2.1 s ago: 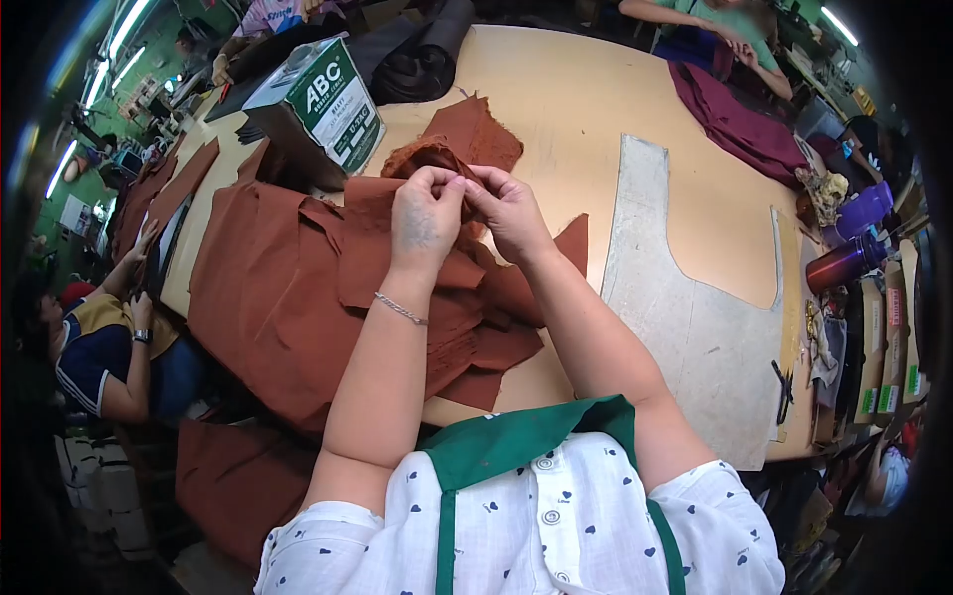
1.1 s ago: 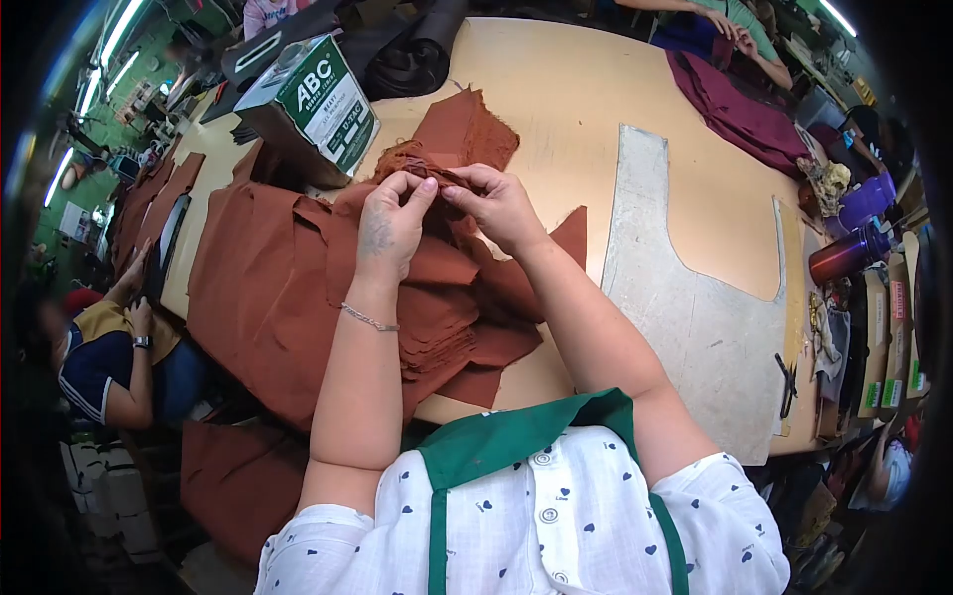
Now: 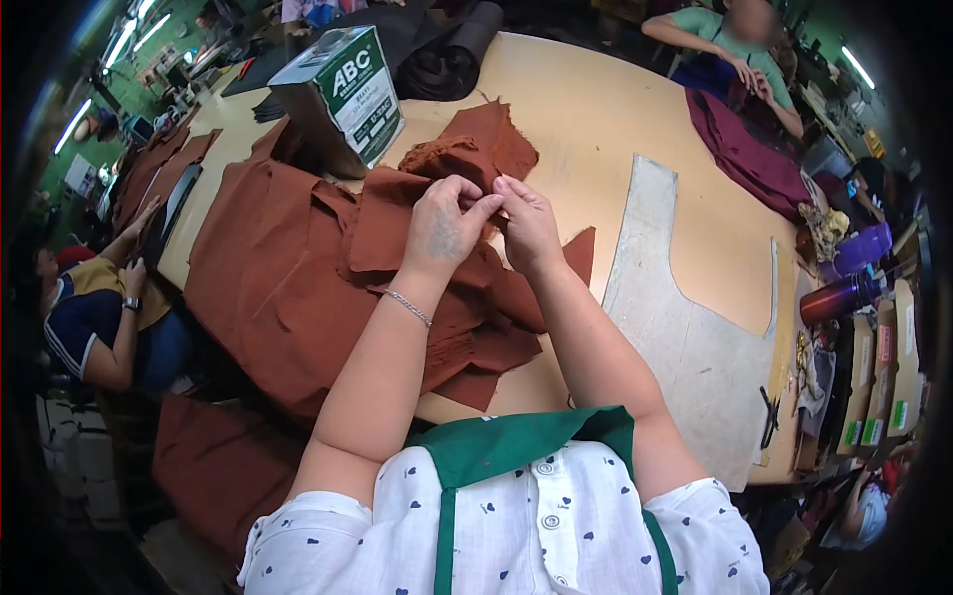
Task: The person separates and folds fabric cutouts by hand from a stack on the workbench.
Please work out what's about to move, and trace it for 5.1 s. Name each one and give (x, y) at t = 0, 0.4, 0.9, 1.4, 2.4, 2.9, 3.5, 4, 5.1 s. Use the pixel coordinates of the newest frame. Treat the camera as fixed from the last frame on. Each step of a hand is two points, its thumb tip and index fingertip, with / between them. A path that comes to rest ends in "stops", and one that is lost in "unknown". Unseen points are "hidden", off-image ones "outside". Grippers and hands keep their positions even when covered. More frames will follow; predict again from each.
rust-brown fabric cutout: hidden hidden hidden hidden hidden (387, 209) (424, 227) (291, 288) hidden
left hand: (496, 198)/(475, 199) (478, 211)/(473, 208) (472, 203)/(467, 200) (458, 208)/(459, 208) (473, 203)/(467, 202) (454, 197)/(457, 201) (381, 245)/(401, 219) (216, 380)/(218, 353) (467, 210)/(450, 203)
right hand: (500, 178)/(486, 174) (490, 183)/(476, 173) (481, 189)/(472, 175) (477, 194)/(470, 182) (479, 197)/(469, 185) (465, 209)/(471, 187) (507, 156)/(510, 154) (526, 151)/(526, 156) (472, 187)/(463, 192)

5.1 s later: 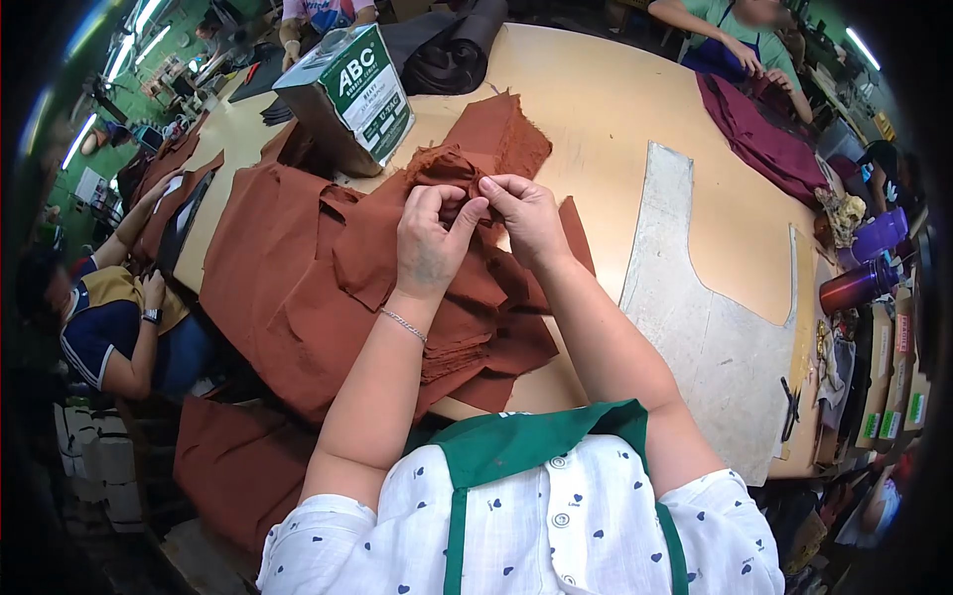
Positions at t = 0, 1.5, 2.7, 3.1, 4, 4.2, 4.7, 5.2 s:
stack of rust-brown fabric cutouts: (459, 164) (463, 171) (470, 156) (451, 164) (439, 174) (462, 170) (445, 173) (446, 173)
rust-brown fabric cutout: hidden hidden hidden hidden hidden (402, 231) (371, 278) hidden
left hand: (481, 205)/(463, 198) (474, 216)/(467, 214) (253, 359)/(247, 369) (452, 208)/(428, 212) (435, 214)/(438, 213) (385, 256)/(389, 254) (288, 300)/(288, 279) (441, 205)/(425, 210)
right hand: (485, 181)/(476, 186) (469, 199)/(476, 186) (503, 145)/(506, 146) (446, 197)/(449, 197) (445, 206)/(448, 196) (502, 155)/(505, 153) (465, 169)/(468, 173) (442, 229)/(442, 201)

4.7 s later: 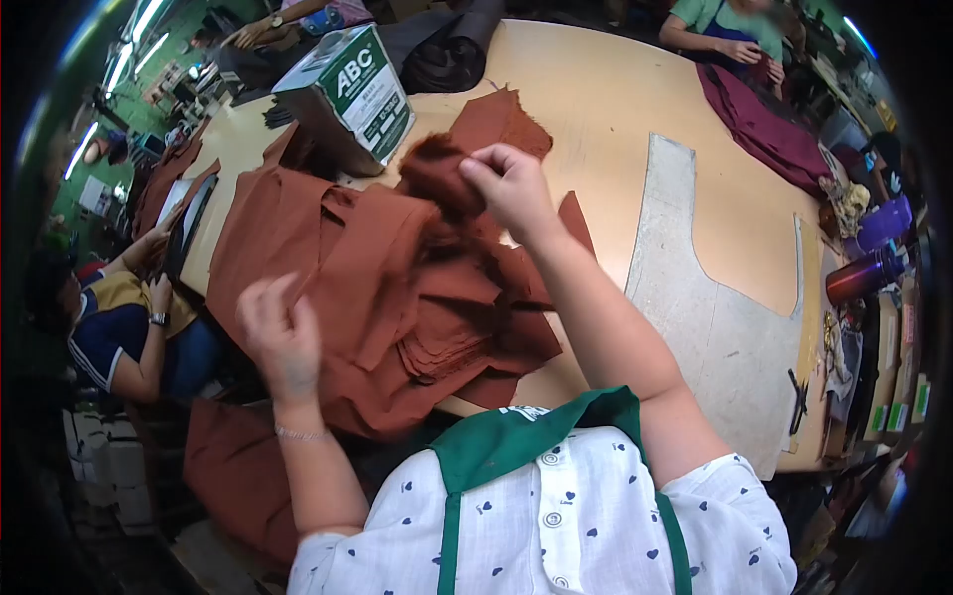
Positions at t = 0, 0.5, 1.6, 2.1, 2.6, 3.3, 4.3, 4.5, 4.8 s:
stack of rust-brown fabric cutouts: (444, 170) (445, 169) (441, 185) (445, 183) (444, 183) (469, 166) (436, 187) (429, 199) (430, 197)
rust-brown fabric cutout: hidden hidden hidden hidden (371, 211) (368, 245) hidden hidden hidden
left hand: (292, 299)/(290, 278) (440, 202)/(425, 207) (417, 208)/(422, 209) (413, 207)/(425, 207) (415, 209)/(426, 210) (296, 282)/(297, 250) (442, 216)/(415, 235) (427, 233)/(424, 249) (426, 231)/(424, 247)
right hand: (464, 166)/(466, 169) (442, 225)/(441, 198) (439, 238)/(448, 198) (441, 240)/(450, 201) (436, 242)/(450, 202) (521, 151)/(519, 150) (453, 234)/(439, 213) (447, 244)/(440, 216) (438, 252)/(440, 212)

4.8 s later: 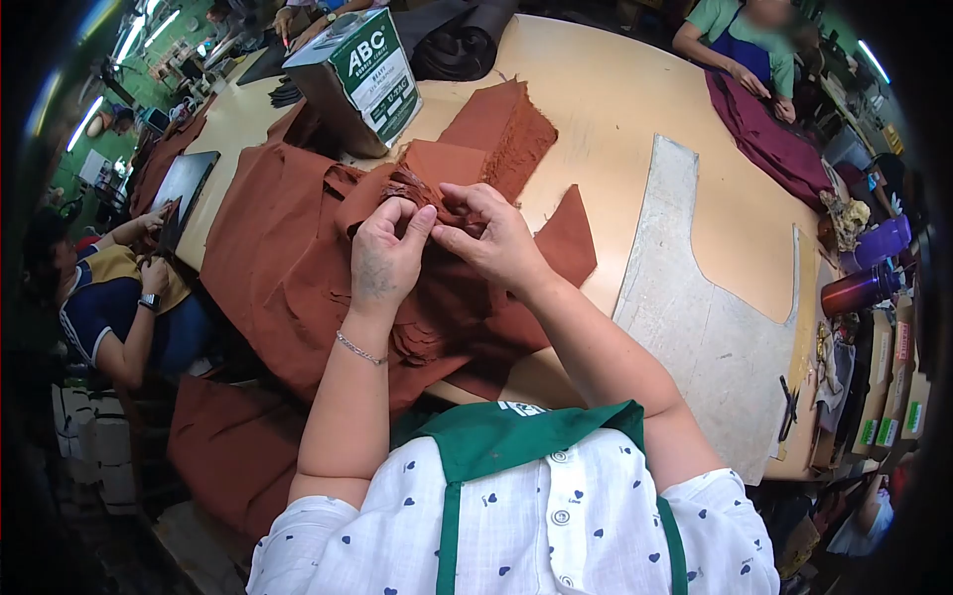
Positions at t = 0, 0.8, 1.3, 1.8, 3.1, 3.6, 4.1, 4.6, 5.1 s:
stack of rust-brown fabric cutouts: (435, 176) (445, 171) (461, 158) (456, 157) (477, 165) (460, 168) (442, 171) stops
rust-brown fabric cutout: hidden (371, 195) (406, 207) hidden hidden hidden hidden hidden hidden
rust-brown fabric cutout: hidden hidden hidden hidden (426, 221) (348, 235) hidden hidden hidden
left hand: (429, 209)/(425, 225) (440, 208)/(437, 221) (389, 226)/(381, 247) (391, 222)/(386, 211) (383, 250)/(397, 220) (289, 303)/(286, 293) (437, 191)/(415, 206) (428, 213)/(411, 236) (448, 227)/(441, 230)
right hand: (439, 230)/(444, 191) (444, 224)/(453, 188) (495, 156)/(496, 146) (488, 157)/(479, 165) (527, 165)/(527, 175) (491, 155)/(491, 165) (431, 249)/(445, 208) (435, 240)/(446, 202) (453, 222)/(445, 185)

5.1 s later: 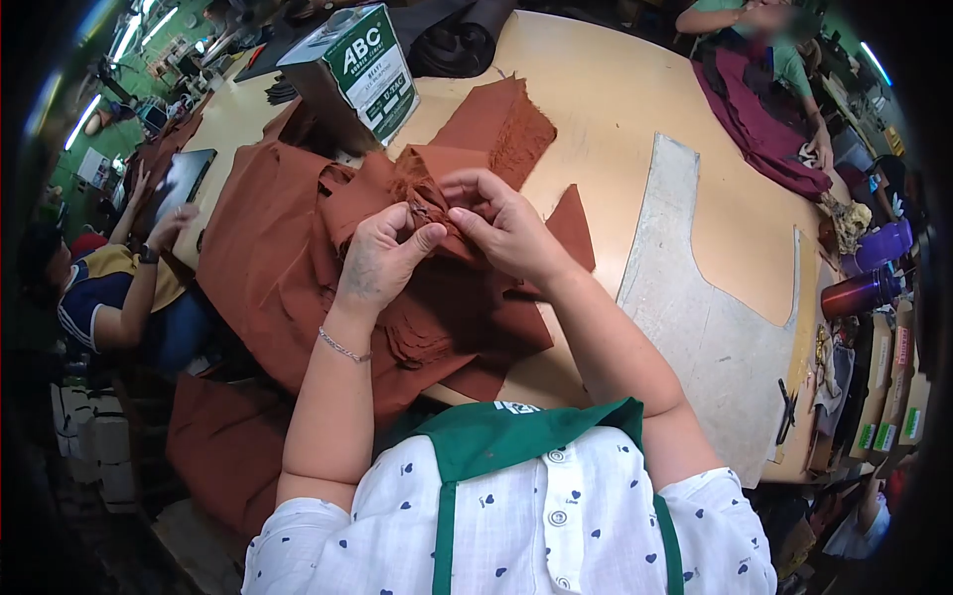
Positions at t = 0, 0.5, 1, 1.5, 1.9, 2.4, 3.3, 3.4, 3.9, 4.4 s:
stack of rust-brown fabric cutouts: (435, 178) (437, 191) (443, 184) (456, 165) (470, 128) (453, 170) (453, 172) (452, 173) (488, 144) (445, 162)
rust-brown fabric cutout: hidden hidden hidden (384, 191) (350, 249) hidden hidden hidden hidden hidden
rust-brown fabric cutout: hidden hidden hidden hidden hidden hidden hidden (372, 194) (348, 235) hidden
left hand: (442, 230)/(436, 233) (418, 206)/(424, 212) (403, 172)/(402, 196) (437, 227)/(427, 242) (295, 294)/(297, 304) (426, 194)/(429, 184) (469, 207)/(468, 222) (477, 210)/(470, 229) (264, 280)/(268, 295) (452, 188)/(444, 201)
right hand: (448, 225)/(440, 187) (469, 216)/(445, 185) (462, 219)/(449, 185) (496, 168)/(483, 144) (528, 113)/(532, 114) (472, 188)/(467, 162) (459, 220)/(451, 194) (463, 219)/(455, 199) (543, 138)/(548, 138) (458, 190)/(457, 189)

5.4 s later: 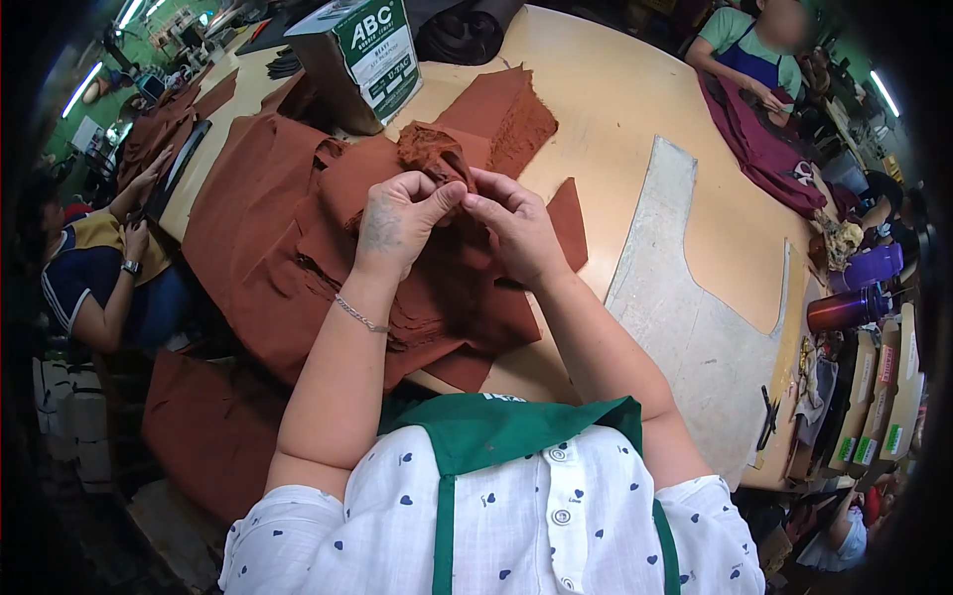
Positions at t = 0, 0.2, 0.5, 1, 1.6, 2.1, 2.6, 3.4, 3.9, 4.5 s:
stack of rust-brown fabric cutouts: (444, 155) (445, 155) (475, 150) (494, 146) (448, 156) (433, 156) (462, 150) (489, 155) (438, 163) (442, 164)
rust-brown fabric cutout: hidden hidden (383, 175) (360, 204) (371, 189) (365, 175) (343, 240) (380, 212) hidden hidden
left hand: (460, 185)/(450, 200) (462, 183)/(458, 203) (478, 211)/(459, 231) (307, 252)/(313, 234) (358, 202)/(352, 221) (422, 188)/(418, 199) (278, 290)/(267, 300) (373, 279)/(369, 265) (479, 190)/(459, 174) (446, 195)/(453, 205)
right hand: (464, 202)/(462, 172) (465, 195)/(461, 180) (522, 154)/(526, 151) (535, 139)/(530, 150) (493, 176)/(466, 162) (438, 208)/(438, 193) (512, 134)/(516, 131) (525, 137)/(530, 114) (505, 130)/(476, 132) (461, 199)/(468, 171)

